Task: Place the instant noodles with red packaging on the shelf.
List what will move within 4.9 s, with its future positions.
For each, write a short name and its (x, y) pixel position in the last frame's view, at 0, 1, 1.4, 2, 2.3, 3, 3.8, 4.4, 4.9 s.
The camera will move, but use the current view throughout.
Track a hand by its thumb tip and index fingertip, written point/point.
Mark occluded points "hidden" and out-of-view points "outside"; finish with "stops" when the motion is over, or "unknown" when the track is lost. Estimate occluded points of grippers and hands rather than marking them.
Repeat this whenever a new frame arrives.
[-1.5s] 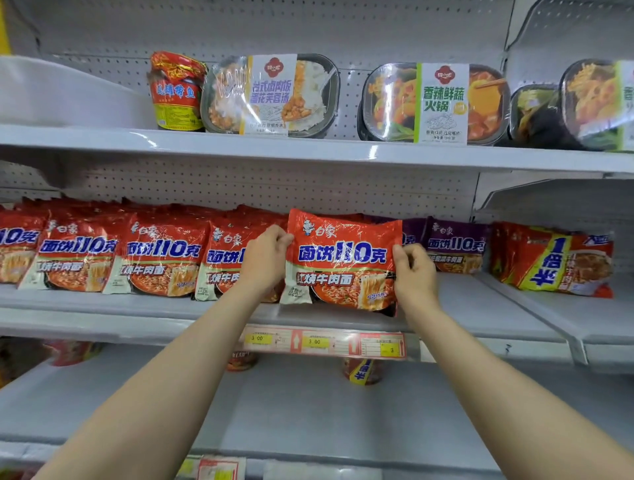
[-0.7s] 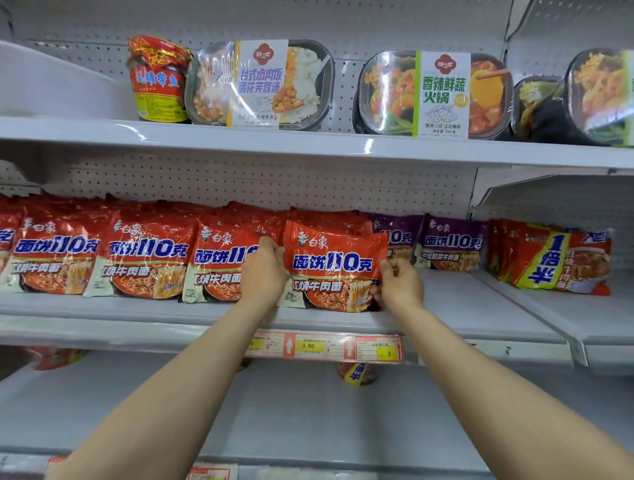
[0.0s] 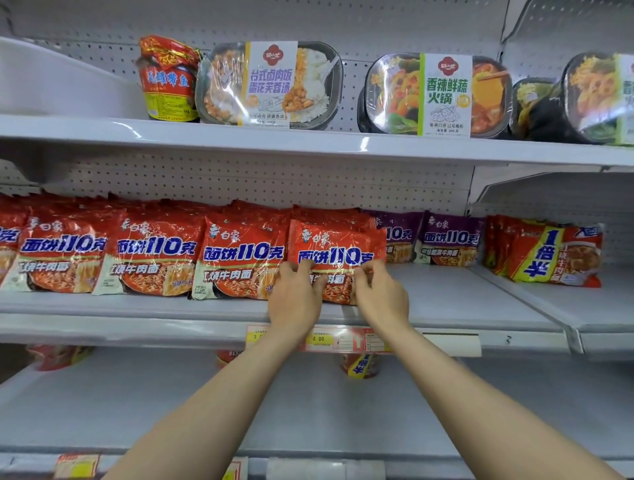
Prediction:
left hand: (325, 272)/(311, 259) (291, 350)/(292, 362) (281, 450)/(279, 465) outside outside outside outside outside outside
right hand: (360, 267)/(360, 271) (344, 361)/(346, 360) (338, 461)/(336, 464) outside outside outside outside outside outside

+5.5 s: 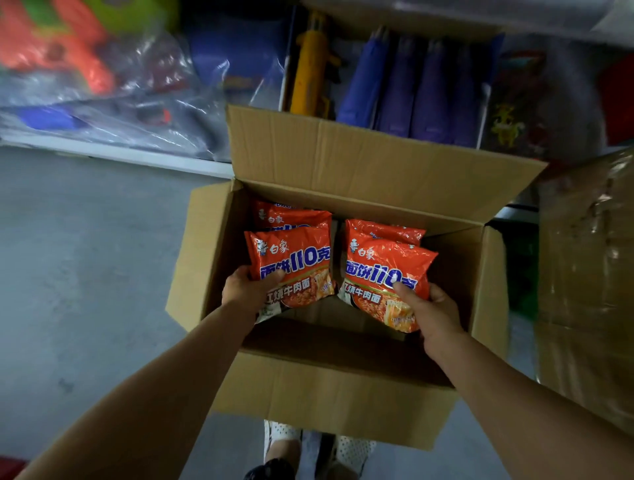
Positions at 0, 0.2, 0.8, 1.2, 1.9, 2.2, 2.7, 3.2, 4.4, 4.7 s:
red instant noodle packet: (290, 268) (274, 274) hidden hidden hidden hidden hidden hidden hidden hidden
red instant noodle packet: (385, 281) (399, 285) (599, 412) hidden hidden hidden hidden hidden hidden hidden
left hand: (286, 271)/(267, 269) (276, 267)/(257, 268) outside unknown
right hand: (393, 284)/(404, 279) (410, 288)/(420, 285) outside unknown

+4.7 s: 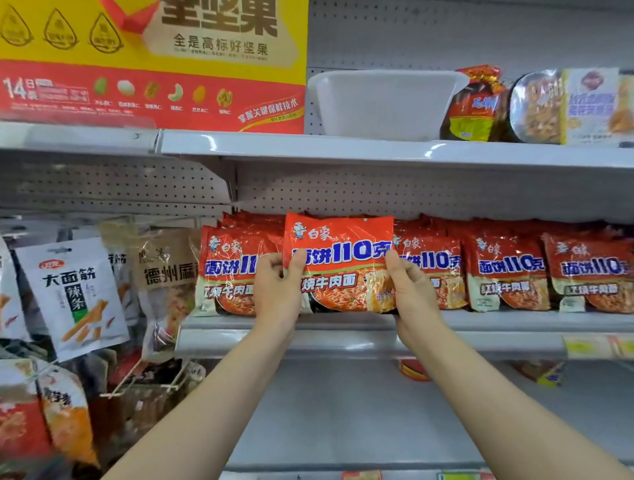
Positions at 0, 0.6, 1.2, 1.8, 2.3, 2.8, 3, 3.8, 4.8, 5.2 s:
red instant noodle packet: (339, 263) (344, 266) (343, 266) (347, 275) (343, 274) (343, 274) (344, 270) (344, 270) hidden hidden
left hand: (301, 248)/(291, 255) (286, 258)/(292, 267) (291, 259)/(292, 265) (310, 272)/(293, 268) (337, 294)/(313, 276) (343, 294)/(316, 278) (384, 304)/(355, 285) (585, 469)/(545, 476) outside outside
right hand: (384, 252)/(380, 262) (411, 262)/(402, 275) (400, 267)/(399, 276) (399, 277)/(400, 286) (372, 290)/(375, 280) (392, 298)/(393, 285) (425, 307)/(424, 295) (622, 466)/(612, 466) outside outside

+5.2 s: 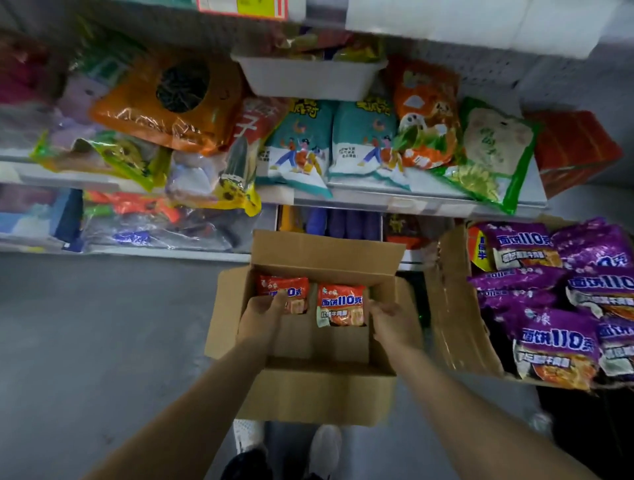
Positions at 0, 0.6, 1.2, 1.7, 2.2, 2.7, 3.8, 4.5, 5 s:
red instant noodle packet: (283, 294) (283, 294) (284, 293) (288, 298) (289, 302) (289, 306) (267, 303) (215, 246) hidden
red instant noodle packet: (341, 306) (341, 306) (335, 303) (333, 302) (332, 304) (332, 304) (361, 313) hidden hidden
left hand: (285, 287)/(289, 303) (284, 290)/(282, 295) (277, 292)/(263, 289) (281, 296)/(266, 295) (283, 300)/(271, 302) (286, 306)/(277, 308) (262, 301)/(252, 304) (184, 230)/(172, 230) unknown
right hand: (368, 300)/(364, 306) (354, 302)/(353, 309) (348, 305)/(361, 310) (345, 304)/(353, 312) (343, 305)/(353, 315) (341, 307)/(350, 312) (375, 316)/(383, 327) (578, 266)/(554, 265) unknown

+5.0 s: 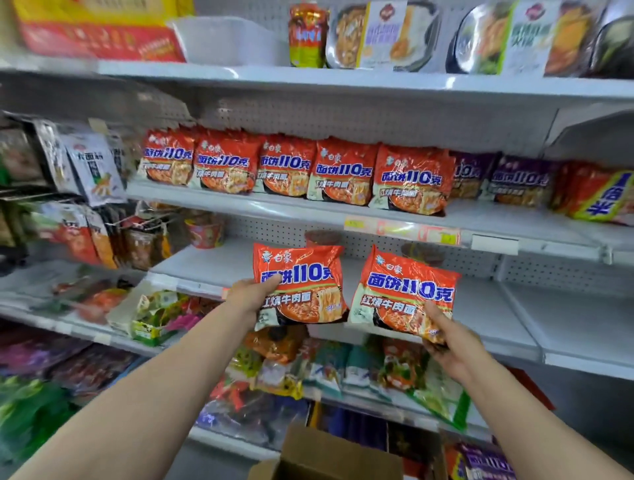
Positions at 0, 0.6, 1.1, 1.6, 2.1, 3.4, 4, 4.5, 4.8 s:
red instant noodle packet: (299, 285) (297, 213) (281, 170) (281, 170) (282, 170) (275, 167) stops
red instant noodle packet: (405, 296) (416, 238) (401, 205) (403, 193) (383, 192) (353, 198) (350, 197) (353, 193) (359, 187)
left hand: (284, 282)/(277, 287) (278, 207)/(274, 214) (262, 155)/(247, 162) (264, 154)/(251, 157) (265, 157)/(250, 157) (303, 173)/(303, 180) (285, 175)/(290, 183) (286, 172)/(292, 179) (298, 164)/(300, 174)
right hand: (423, 304)/(424, 313) (434, 239)/(433, 246) (400, 196)/(399, 200) (392, 187)/(390, 190) (371, 183)/(375, 189) (366, 181)/(358, 187) (368, 185)/(366, 193) (381, 176)/(377, 186) (382, 174)/(380, 182)

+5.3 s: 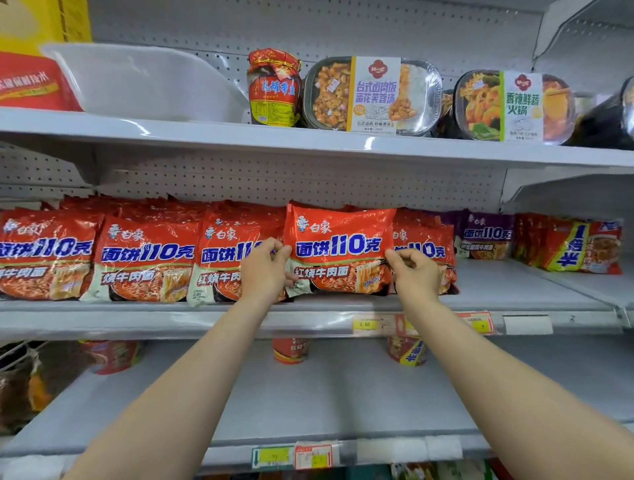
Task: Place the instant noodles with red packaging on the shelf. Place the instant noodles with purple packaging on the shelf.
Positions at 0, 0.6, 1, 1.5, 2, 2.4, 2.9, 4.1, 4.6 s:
red instant noodle packet: (339, 250) (341, 262) (339, 260) (333, 259) (306, 250) (306, 250) (306, 250) hidden hidden
left hand: (286, 246)/(287, 255) (294, 258)/(291, 259) (293, 265)/(284, 250) (312, 277)/(296, 262) (457, 309)/(434, 297) (632, 433)/(585, 415) outside outside outside
right hand: (390, 249)/(390, 258) (389, 259)/(389, 270) (385, 267)/(386, 271) (382, 275)/(387, 270) (487, 304)/(489, 310) outside outside outside outside

